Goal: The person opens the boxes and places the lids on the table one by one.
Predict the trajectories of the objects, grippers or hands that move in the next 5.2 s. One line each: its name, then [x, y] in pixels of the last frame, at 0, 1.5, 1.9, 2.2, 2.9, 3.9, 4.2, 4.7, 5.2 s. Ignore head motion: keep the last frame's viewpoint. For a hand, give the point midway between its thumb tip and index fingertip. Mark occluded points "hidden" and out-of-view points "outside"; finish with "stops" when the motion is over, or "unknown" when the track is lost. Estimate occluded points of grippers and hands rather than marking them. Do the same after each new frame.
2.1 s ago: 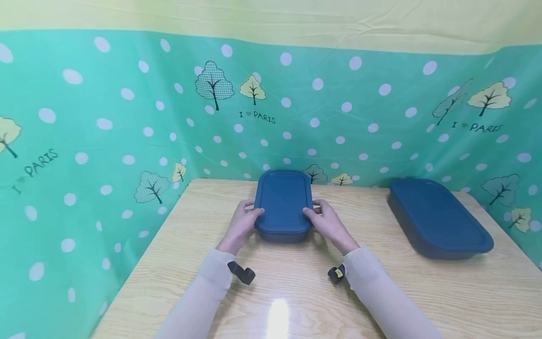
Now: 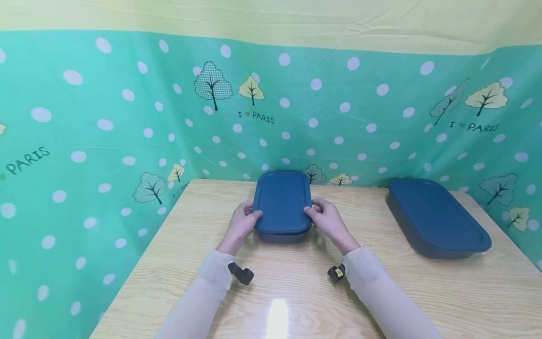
left hand: [254, 209] [256, 208] [261, 210] [266, 213] [276, 221] [283, 229] stops

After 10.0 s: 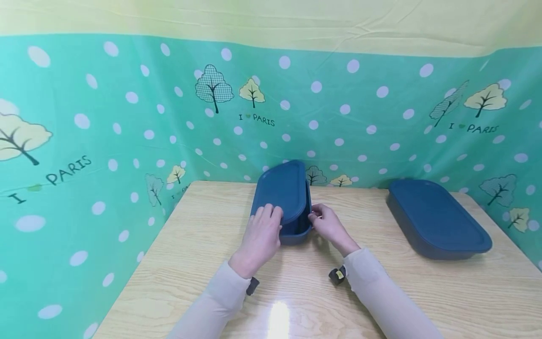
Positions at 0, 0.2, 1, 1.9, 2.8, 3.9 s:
small blue box lid: [280, 192] [279, 190] [278, 190] [276, 186] [273, 182] [270, 181]
left hand: [278, 224] [278, 223] [277, 221] [274, 216] [270, 211] [263, 206]

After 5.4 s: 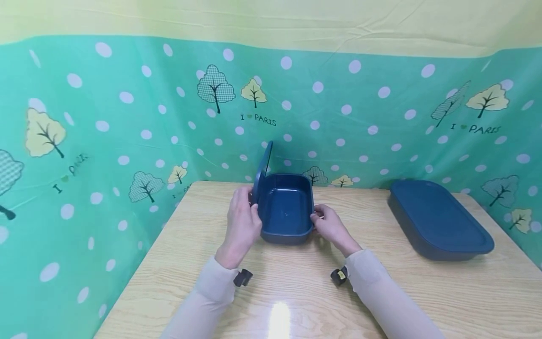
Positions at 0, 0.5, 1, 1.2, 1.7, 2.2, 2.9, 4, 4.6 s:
small blue box lid: [263, 176] [259, 176] [262, 176] [263, 177] [262, 178] [259, 179] [258, 181] [255, 182] [253, 183]
left hand: [251, 198] [249, 197] [252, 200] [252, 201] [251, 202] [248, 205] [248, 208] [245, 209] [243, 209]

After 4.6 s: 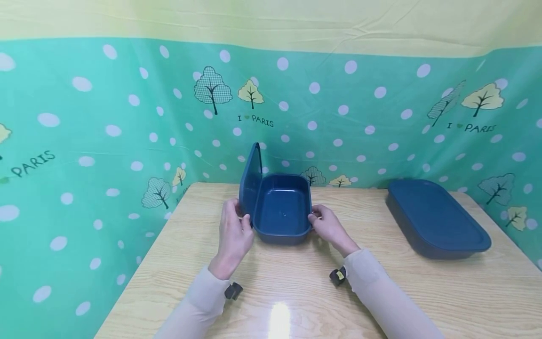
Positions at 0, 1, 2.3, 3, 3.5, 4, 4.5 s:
small blue box lid: [251, 184] [249, 185] [244, 187] [240, 190] [240, 191] stops
left hand: [241, 211] [238, 210] [233, 211] [230, 213] stops

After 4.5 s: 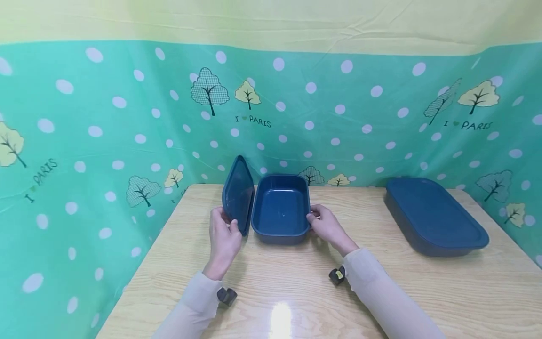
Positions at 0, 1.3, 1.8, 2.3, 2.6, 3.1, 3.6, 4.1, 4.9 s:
left hand: [227, 217] [219, 213] [217, 214] [215, 214] [214, 214] [212, 213] [209, 215] [206, 216] [202, 216]

